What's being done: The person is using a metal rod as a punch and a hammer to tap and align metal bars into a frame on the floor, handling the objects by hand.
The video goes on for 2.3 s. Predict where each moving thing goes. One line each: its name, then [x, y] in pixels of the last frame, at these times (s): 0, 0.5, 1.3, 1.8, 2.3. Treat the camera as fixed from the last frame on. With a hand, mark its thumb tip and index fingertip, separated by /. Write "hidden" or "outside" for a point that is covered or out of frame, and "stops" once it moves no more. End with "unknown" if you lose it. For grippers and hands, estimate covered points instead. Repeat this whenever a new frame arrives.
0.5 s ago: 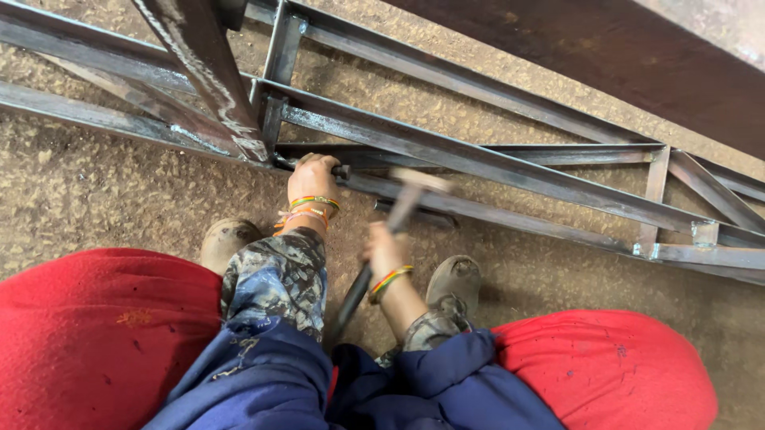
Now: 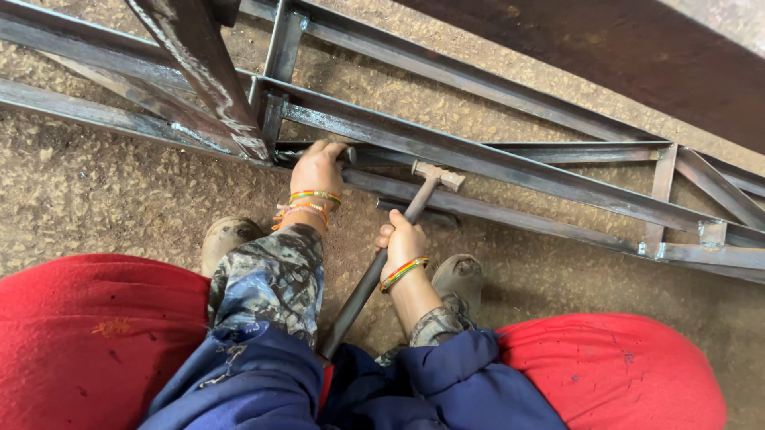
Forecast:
long-handled metal hammer: [385, 256] [368, 252] [353, 255] [377, 245] [375, 247]
short dark metal rod punch: [317, 155] [299, 153] [303, 156] stops
left hand: [337, 164]/[344, 147] [310, 168]/[320, 147] [317, 164]/[323, 149] [317, 168]/[323, 154] [316, 171]/[325, 156]
right hand: [394, 210]/[399, 220] [375, 211]/[376, 219] [348, 221]/[353, 230] [382, 208]/[383, 219] [371, 217]/[377, 226]

